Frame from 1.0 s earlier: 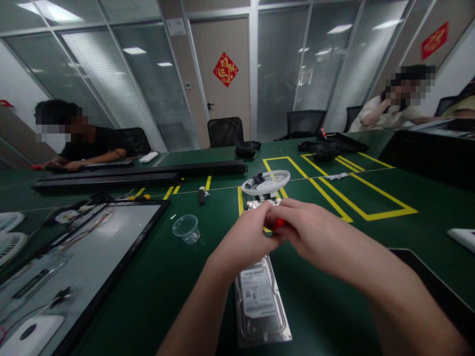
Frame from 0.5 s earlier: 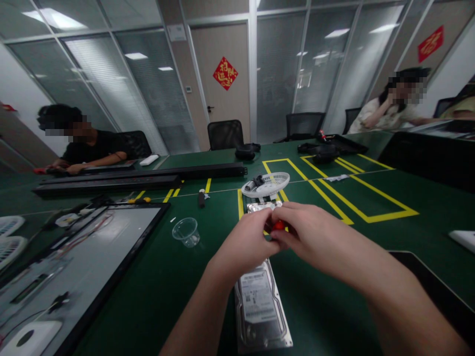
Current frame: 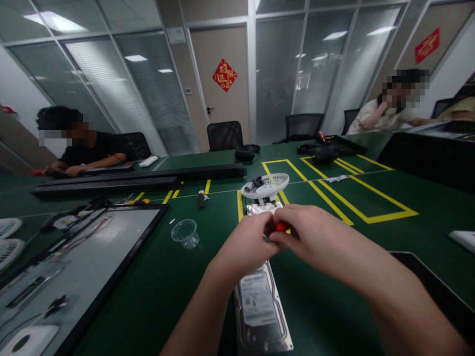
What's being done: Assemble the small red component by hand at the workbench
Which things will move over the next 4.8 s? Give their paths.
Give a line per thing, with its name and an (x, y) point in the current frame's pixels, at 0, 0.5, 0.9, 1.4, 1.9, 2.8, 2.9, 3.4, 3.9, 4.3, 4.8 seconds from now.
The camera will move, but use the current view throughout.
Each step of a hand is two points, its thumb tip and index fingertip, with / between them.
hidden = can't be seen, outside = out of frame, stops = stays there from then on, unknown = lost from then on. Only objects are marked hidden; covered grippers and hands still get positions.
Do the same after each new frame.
left hand: (281, 243)/(285, 235) (281, 241)/(283, 232) (281, 242)/(283, 235) (280, 240)/(282, 228) (279, 240)/(283, 226) (277, 241)/(281, 227) (279, 242)/(280, 232) (278, 243)/(282, 235) (281, 241)/(282, 230) (281, 241)/(284, 232) (277, 239)/(284, 226)

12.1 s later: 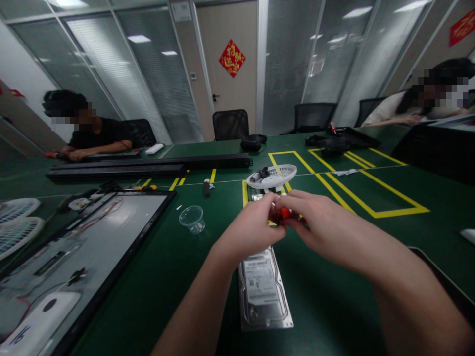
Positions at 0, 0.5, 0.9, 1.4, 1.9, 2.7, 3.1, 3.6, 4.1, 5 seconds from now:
right hand: (289, 217)/(273, 217) (290, 215)/(278, 221) (289, 216)/(276, 217) (286, 215)/(278, 218) (286, 217)/(283, 217) (289, 215)/(279, 218) (290, 217)/(277, 217) (283, 219)/(280, 217) (281, 222)/(281, 219) (282, 218)/(284, 218)

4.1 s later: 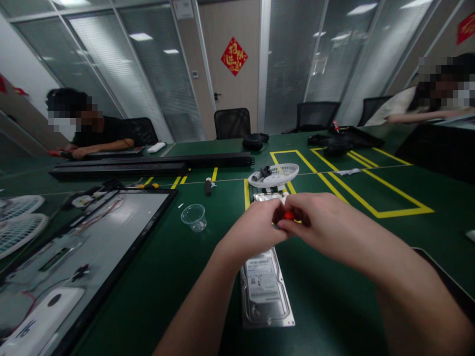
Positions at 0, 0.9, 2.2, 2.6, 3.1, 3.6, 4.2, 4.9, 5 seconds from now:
right hand: (284, 221)/(284, 217) (285, 217)/(286, 217) (289, 216)/(283, 217) (292, 216)/(281, 219) (290, 217)/(282, 217) (286, 217)/(283, 217) (284, 220)/(282, 217) (294, 216)/(281, 216) (288, 217)/(284, 216)

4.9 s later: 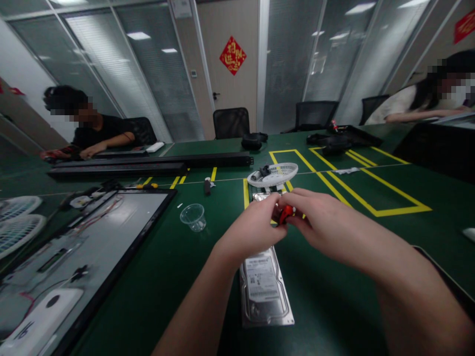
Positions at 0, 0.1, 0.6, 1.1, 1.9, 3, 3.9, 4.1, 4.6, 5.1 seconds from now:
left hand: (286, 227)/(292, 212) (292, 231)/(294, 219) (289, 229)/(292, 215) (288, 228)/(292, 220) (286, 226)/(289, 214) (285, 225)/(290, 219) (283, 224)/(287, 216) (286, 226)/(288, 212) (286, 227)/(289, 219) (283, 224)/(287, 221)
right hand: (293, 216)/(280, 216) (287, 217)/(283, 216) (287, 217)/(282, 215) (283, 218)/(283, 216) (289, 215)/(278, 216) (281, 217)/(280, 215) (285, 215)/(279, 214) (288, 212)/(281, 213) (280, 214)/(282, 215) (281, 215)/(279, 215)

